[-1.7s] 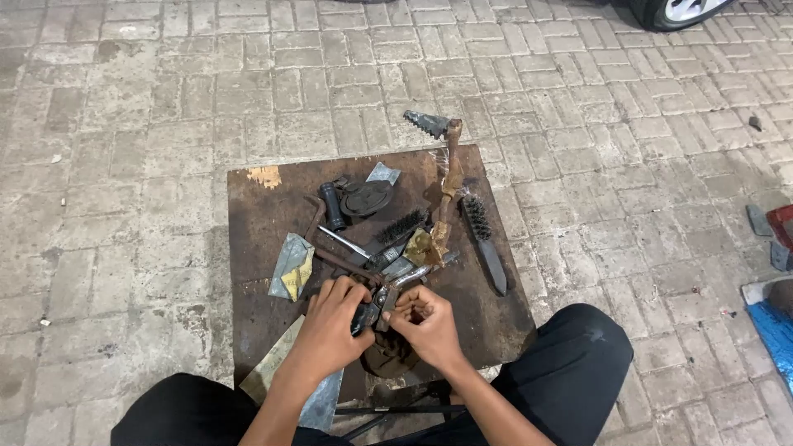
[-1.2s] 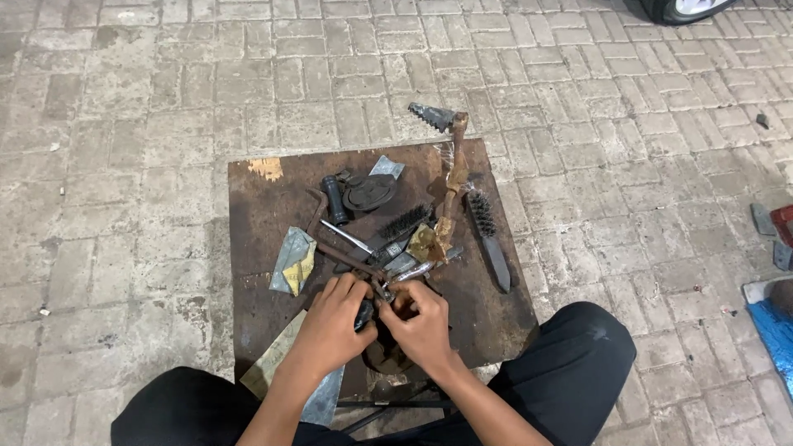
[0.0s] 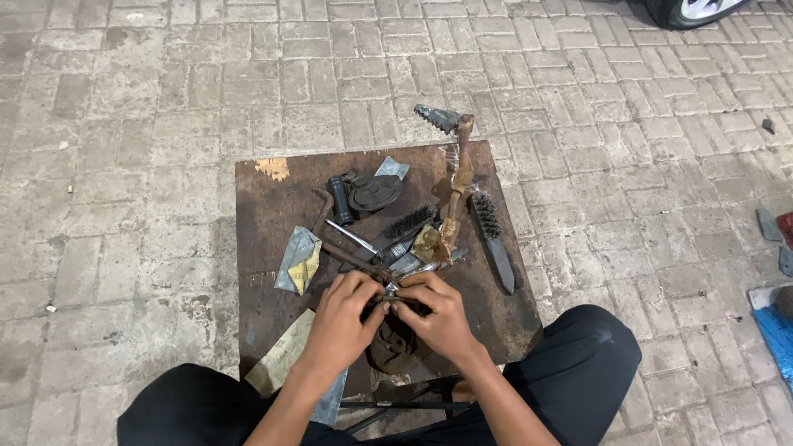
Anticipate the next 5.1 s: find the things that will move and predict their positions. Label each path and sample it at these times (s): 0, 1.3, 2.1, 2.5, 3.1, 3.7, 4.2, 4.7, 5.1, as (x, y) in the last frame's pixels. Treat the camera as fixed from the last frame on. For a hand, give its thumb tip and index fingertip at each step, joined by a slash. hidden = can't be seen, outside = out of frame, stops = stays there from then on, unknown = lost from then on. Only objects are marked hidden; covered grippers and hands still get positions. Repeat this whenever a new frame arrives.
small brown sandpaper strip: (396, 299) (414, 301) (419, 326) (432, 337) (398, 291) stops
dirty brown rag: (395, 348) (395, 348) (410, 331) (414, 328) (400, 346) stops
left hand: (380, 310)/(380, 296) (393, 335)/(382, 276) (385, 319)/(383, 272) (386, 319)/(383, 272) (389, 322)/(378, 270) (384, 325)/(381, 272) (376, 333)/(376, 278) (205, 369)/(189, 411) (218, 377)/(175, 384)
right hand: (397, 307)/(399, 295) (423, 314)/(415, 301) (428, 346)/(421, 331) (449, 354)/(433, 340) (406, 302)/(401, 292) (406, 299)/(406, 295) stops

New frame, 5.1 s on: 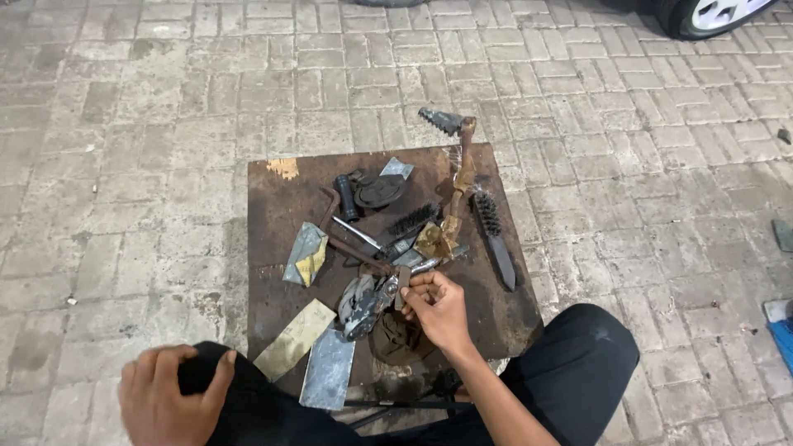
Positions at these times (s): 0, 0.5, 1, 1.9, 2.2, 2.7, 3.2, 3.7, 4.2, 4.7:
small brown sandpaper strip: (403, 286) (405, 278) (406, 281) (406, 284) (404, 288) (406, 286) (412, 292) (412, 309) (437, 300) (435, 302)
dirty brown rag: (399, 338) (399, 338) (399, 338) (399, 338) (399, 338) (399, 338) (399, 338) (399, 338) (422, 312) (424, 317)
left hand: (228, 357)/(190, 362) (358, 318)/(352, 277) (386, 275)/(391, 263) (385, 277)/(393, 262) (385, 278)/(392, 264) (386, 278)/(393, 263) (386, 278)/(391, 264) (391, 313)/(399, 264) (392, 315)/(399, 264) (406, 304)/(408, 273)
right hand: (406, 292)/(409, 289) (408, 286)/(411, 282) (410, 288)/(410, 272) (408, 290)/(410, 278) (407, 294)/(411, 278) (405, 292)/(412, 280) (421, 299)/(418, 293) (422, 314)/(426, 309) (452, 302)/(455, 283) (442, 307)/(444, 294)

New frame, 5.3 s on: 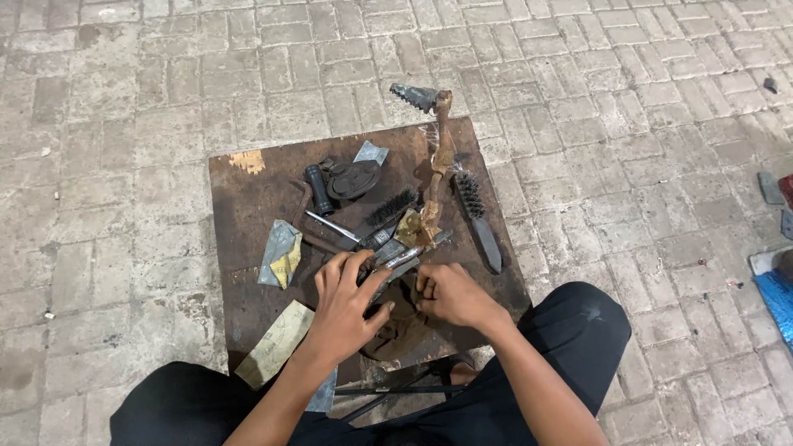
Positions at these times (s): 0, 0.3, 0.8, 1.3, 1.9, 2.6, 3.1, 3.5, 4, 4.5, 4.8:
small brown sandpaper strip: (412, 300) (409, 301) (409, 311) (411, 308) (404, 307) (406, 304) (402, 306) (395, 302) (394, 278) (391, 289) (392, 302)
left hand: (390, 301)/(388, 276) (392, 303)/(390, 277) (394, 312)/(387, 310) (397, 308)/(388, 311) (397, 321)/(393, 296) (391, 311)/(386, 309) (383, 310)/(380, 308) (379, 309)/(379, 308) (390, 306)/(370, 253) (380, 312)/(371, 255) (382, 312)/(372, 259)
right hand: (422, 305)/(421, 295) (418, 309)/(415, 310) (411, 304)/(426, 314) (431, 290)/(431, 287) (407, 309)/(409, 311) (400, 311)/(399, 312) (397, 312)/(400, 309) (397, 299)/(399, 317) (398, 278)/(395, 276) (389, 287)/(400, 295) (397, 301)/(398, 297)

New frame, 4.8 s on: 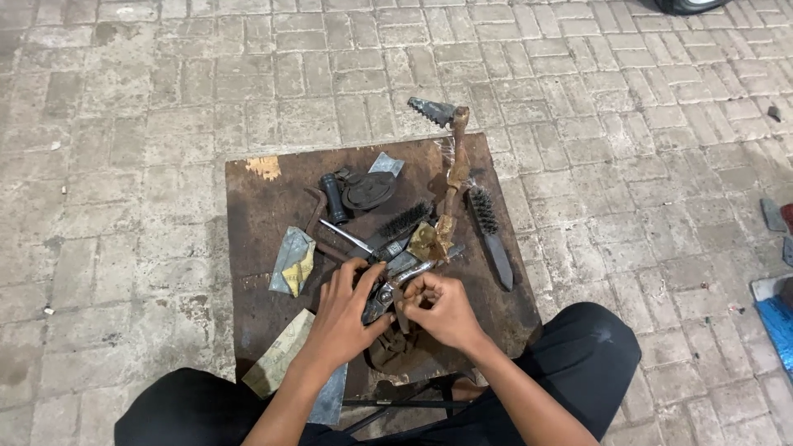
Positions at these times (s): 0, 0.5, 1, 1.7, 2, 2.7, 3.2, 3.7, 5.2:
right hand: (405, 309)/(407, 305) (410, 314)/(406, 313) (402, 310)/(399, 317) (397, 313)/(395, 321) (394, 316)/(390, 324) (397, 311)/(393, 320) (396, 310)/(393, 318) (398, 309)/(396, 317) (408, 283)/(405, 290)

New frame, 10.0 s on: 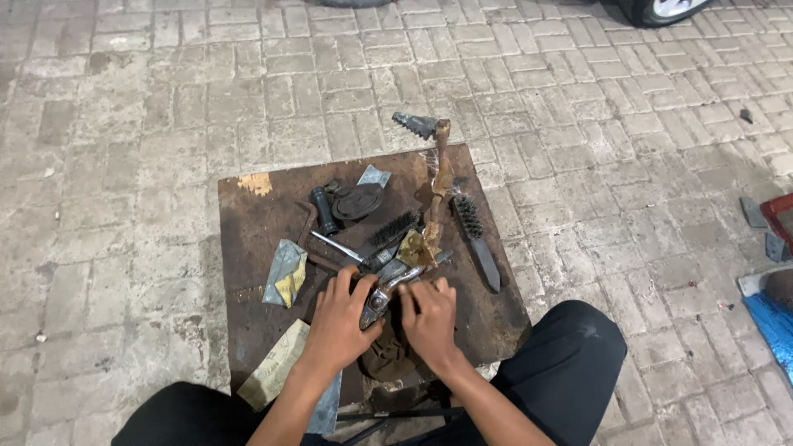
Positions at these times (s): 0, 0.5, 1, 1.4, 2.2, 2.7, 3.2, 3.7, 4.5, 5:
right hand: (403, 286)/(400, 294) (408, 282)/(407, 293) (404, 289)/(401, 298) (410, 282)/(406, 291) (403, 293)/(406, 313) (410, 288)/(409, 304) (404, 289)/(402, 300) stops

